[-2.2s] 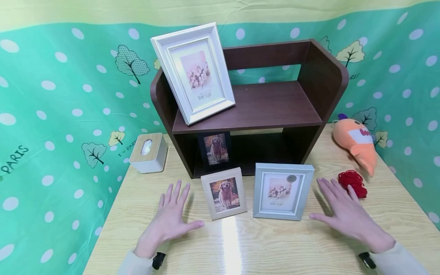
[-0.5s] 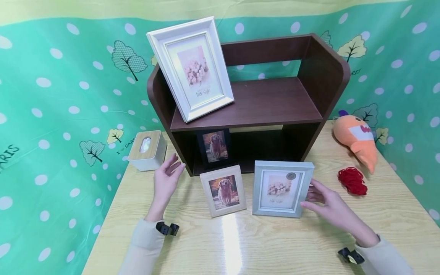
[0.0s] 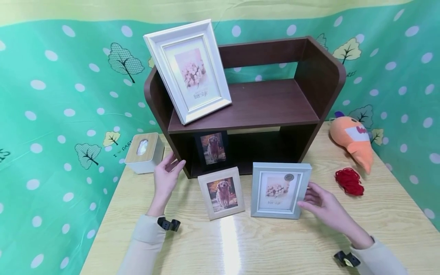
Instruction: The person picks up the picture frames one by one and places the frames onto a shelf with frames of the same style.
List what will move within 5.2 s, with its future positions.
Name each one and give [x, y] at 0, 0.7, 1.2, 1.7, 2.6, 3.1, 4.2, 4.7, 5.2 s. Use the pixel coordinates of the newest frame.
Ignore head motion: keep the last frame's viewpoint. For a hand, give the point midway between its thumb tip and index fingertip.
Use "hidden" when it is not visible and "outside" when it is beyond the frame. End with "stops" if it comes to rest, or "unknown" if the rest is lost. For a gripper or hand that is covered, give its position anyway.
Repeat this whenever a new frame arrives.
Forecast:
gray-blue frame with flower picture: [280, 190] [280, 191] [280, 190] [280, 190] [285, 188] [292, 181] [308, 151] [313, 124] [312, 95]
right hand: [299, 194] [298, 197] [298, 197] [298, 198] [305, 194] [314, 187] [336, 161] [344, 136] [342, 108]

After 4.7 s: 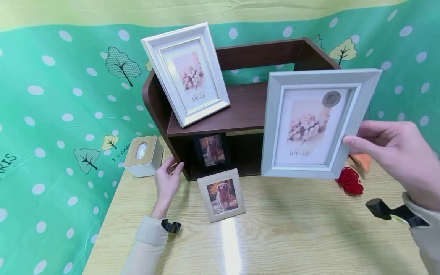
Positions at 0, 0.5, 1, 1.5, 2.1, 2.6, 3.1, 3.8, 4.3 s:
gray-blue frame with flower picture: [311, 125] [309, 95] [299, 77] [294, 66] [282, 67] [280, 67] [279, 68] [277, 70] [275, 71]
right hand: [342, 135] [339, 108] [328, 91] [319, 78] [302, 77] [301, 75] [301, 75] [299, 75] [296, 76]

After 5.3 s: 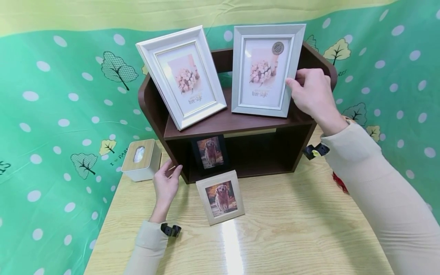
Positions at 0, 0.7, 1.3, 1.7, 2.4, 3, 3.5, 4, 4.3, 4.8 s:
right hand: [287, 74] [287, 73] [287, 74] [287, 74] [298, 77] [311, 105] [312, 135] [310, 143] [307, 145] [300, 147]

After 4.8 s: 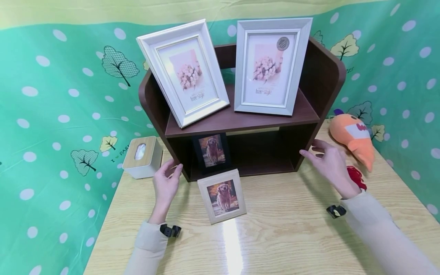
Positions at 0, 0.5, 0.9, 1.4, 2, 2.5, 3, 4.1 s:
small beige frame with dog photo: [223, 196] [223, 196] [223, 196] [223, 196] [223, 196] [222, 196] [222, 196] [237, 182]
left hand: [176, 163] [175, 174] [190, 188] [201, 197] [205, 202] [205, 203] [206, 203] [220, 187]

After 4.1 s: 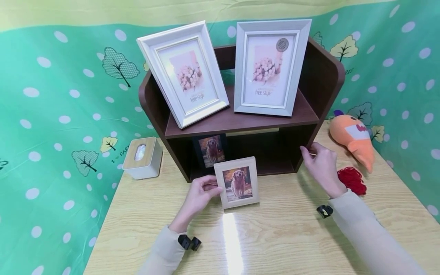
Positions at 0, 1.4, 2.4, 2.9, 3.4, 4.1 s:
small beige frame with dog photo: [237, 183] [260, 152] [261, 148] stops
left hand: [220, 187] [243, 152] [245, 147] [244, 146] [244, 143] [244, 142]

